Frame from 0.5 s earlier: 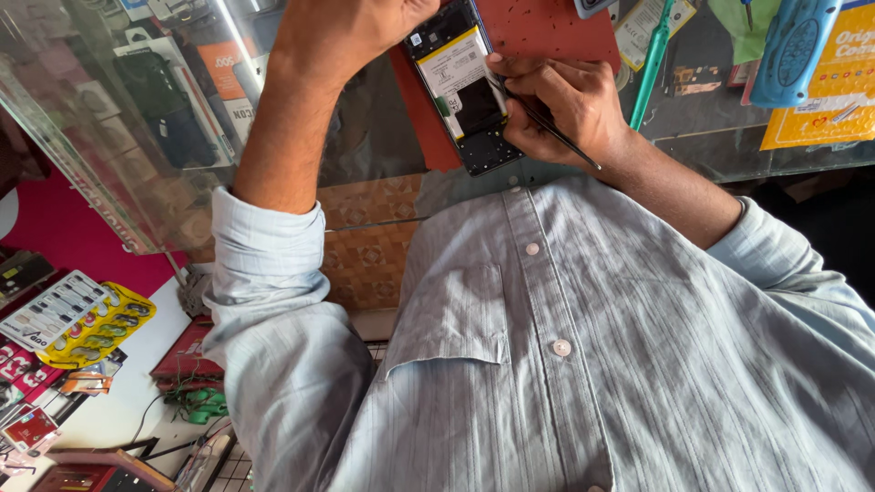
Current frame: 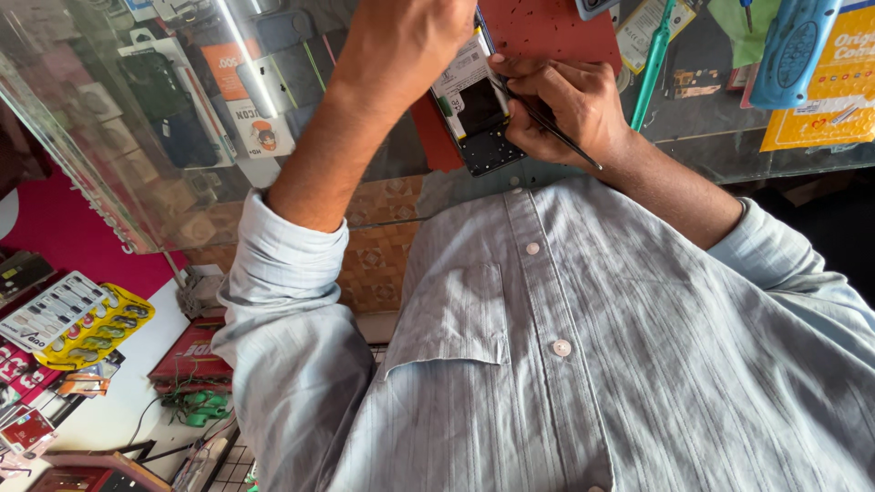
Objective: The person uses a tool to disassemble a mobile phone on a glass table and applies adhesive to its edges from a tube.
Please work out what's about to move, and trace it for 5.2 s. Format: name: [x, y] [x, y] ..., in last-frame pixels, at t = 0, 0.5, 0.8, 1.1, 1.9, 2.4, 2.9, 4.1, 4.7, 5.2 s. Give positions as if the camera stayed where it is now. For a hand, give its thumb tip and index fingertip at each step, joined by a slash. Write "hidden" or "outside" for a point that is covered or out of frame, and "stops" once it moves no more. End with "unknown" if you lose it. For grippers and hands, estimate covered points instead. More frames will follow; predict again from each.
opened smartphone with exposed battery: [466, 90] [468, 89] [468, 89] [472, 91] [470, 92] [465, 88] [465, 85] [453, 76] [492, 123] [478, 124]
black tweezers: [548, 126] [549, 125] [550, 125] [550, 127] [561, 122] [597, 84] [614, 76] [731, 64] [703, 70] [695, 76]
right hand: [519, 98]/[523, 88] [523, 95]/[521, 83] [521, 94]/[523, 88] [521, 96]/[519, 85] [522, 94]/[533, 83] [567, 48]/[567, 44] [587, 37]/[586, 35] [724, 12]/[700, 19] [688, 23]/[675, 30] [677, 29]/[667, 29]

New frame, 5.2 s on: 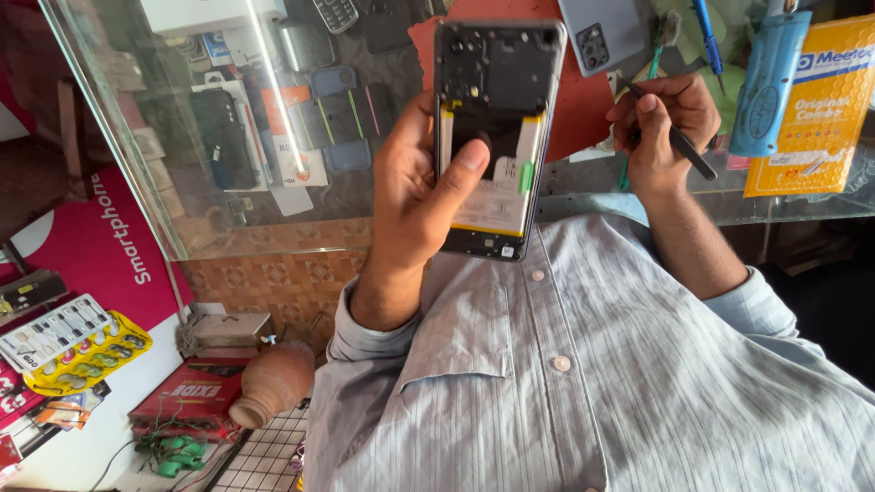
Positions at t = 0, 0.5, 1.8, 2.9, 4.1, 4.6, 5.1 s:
opened smartphone with exposed battery: [495, 139] [452, 105] [468, 122] stops
black tweezers: [669, 130] [665, 128] [578, 154] [573, 147] [564, 138] [564, 138] [575, 135]
left hand: [476, 146]/[473, 101] [446, 114]/[420, 83] [441, 133]/[438, 122] stops
right hand: [653, 91]/[646, 92] [648, 89]/[644, 89] [550, 111]/[562, 106] [548, 103]/[559, 101] [538, 108]/[549, 104] [534, 108]/[546, 104] [542, 105]/[553, 100]

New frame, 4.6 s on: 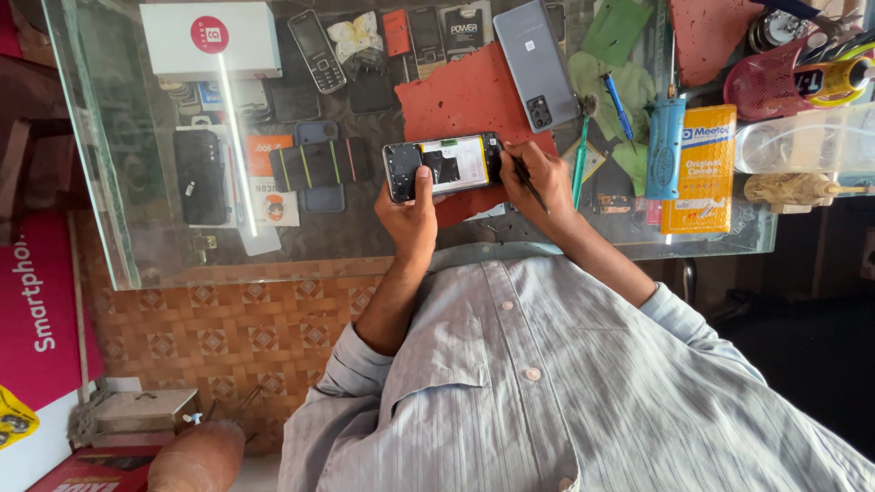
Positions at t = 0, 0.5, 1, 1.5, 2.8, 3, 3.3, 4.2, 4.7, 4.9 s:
black tweezers: [526, 179] [535, 179] [543, 186] [521, 205] [541, 193] [532, 202] [524, 216] [527, 214] [542, 202] [539, 206]
left hand: [423, 168]/[421, 164] [422, 168]/[420, 163] [415, 175]/[411, 169] [406, 159]/[419, 158] [439, 133]/[433, 126] [422, 130]/[418, 124] [421, 129]/[414, 123] [431, 132]/[426, 125] [439, 137]/[435, 128] [420, 131]/[419, 123]
right hand: [502, 155]/[512, 152] [508, 153]/[516, 150] [515, 165]/[518, 149] [498, 179]/[506, 172] [508, 173]/[508, 176] [506, 188]/[502, 188] [496, 200]/[497, 190] [504, 191]/[508, 183] [515, 173]/[521, 171] [511, 183]/[516, 180]

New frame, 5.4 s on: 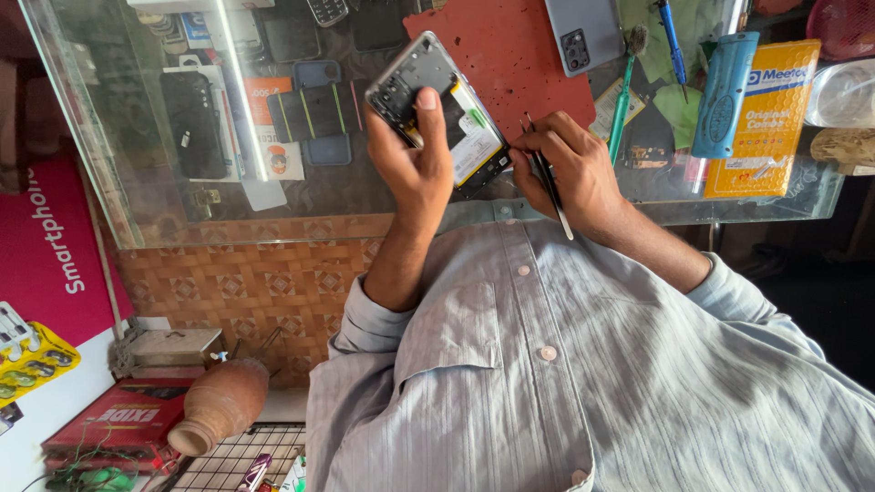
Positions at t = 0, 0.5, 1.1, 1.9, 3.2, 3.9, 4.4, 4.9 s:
opened smartphone with exposed battery: [442, 119] [455, 117] [439, 113] [464, 116] [466, 120] [461, 119] [449, 118] [460, 118]
black tweezers: [548, 178] [554, 172] [571, 179] [554, 180] [557, 188] [588, 183] [580, 189] [550, 192]
left hand: [430, 98]/[415, 81] [446, 99]/[432, 85] [414, 89]/[405, 73] [455, 96]/[437, 85] [457, 105]/[443, 95] [438, 96]/[430, 79] [420, 93]/[422, 80] [442, 101]/[433, 87]
right hand: [515, 155]/[521, 144] [525, 151]/[530, 144] [532, 146]/[532, 139] [534, 143]/[541, 133] [533, 153]/[540, 141] [552, 146]/[559, 144] [540, 155]/[549, 149] [529, 154]/[538, 143]

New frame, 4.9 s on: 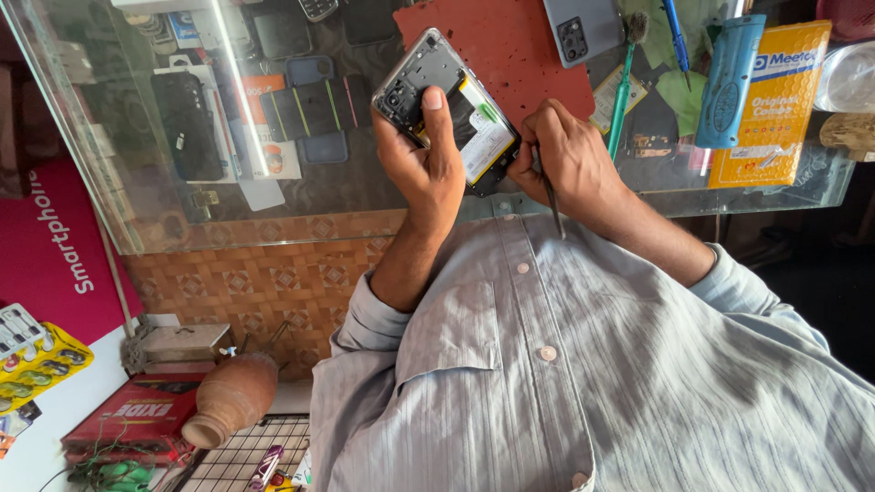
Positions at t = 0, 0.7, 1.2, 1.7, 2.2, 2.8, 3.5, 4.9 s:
opened smartphone with exposed battery: [450, 115] [445, 116] [447, 102] [449, 99] [456, 95] [456, 95] [452, 86] [468, 105]
black tweezers: [548, 186] [545, 187] [562, 160] [603, 126] [585, 145] [586, 161] [582, 161] [549, 118]
left hand: [432, 96]/[423, 81] [430, 102]/[417, 90] [436, 85]/[425, 73] [453, 71]/[408, 47] [542, 134]/[538, 110] [395, 84]/[356, 111] [479, 155]/[472, 153] [478, 87]/[456, 43]
right hand: [527, 147]/[535, 135] [517, 146]/[530, 137] [535, 130]/[539, 126] [559, 108]/[550, 102] [534, 122]/[543, 100] [539, 124]/[549, 114] [543, 126]/[544, 123] [524, 102]/[536, 80]

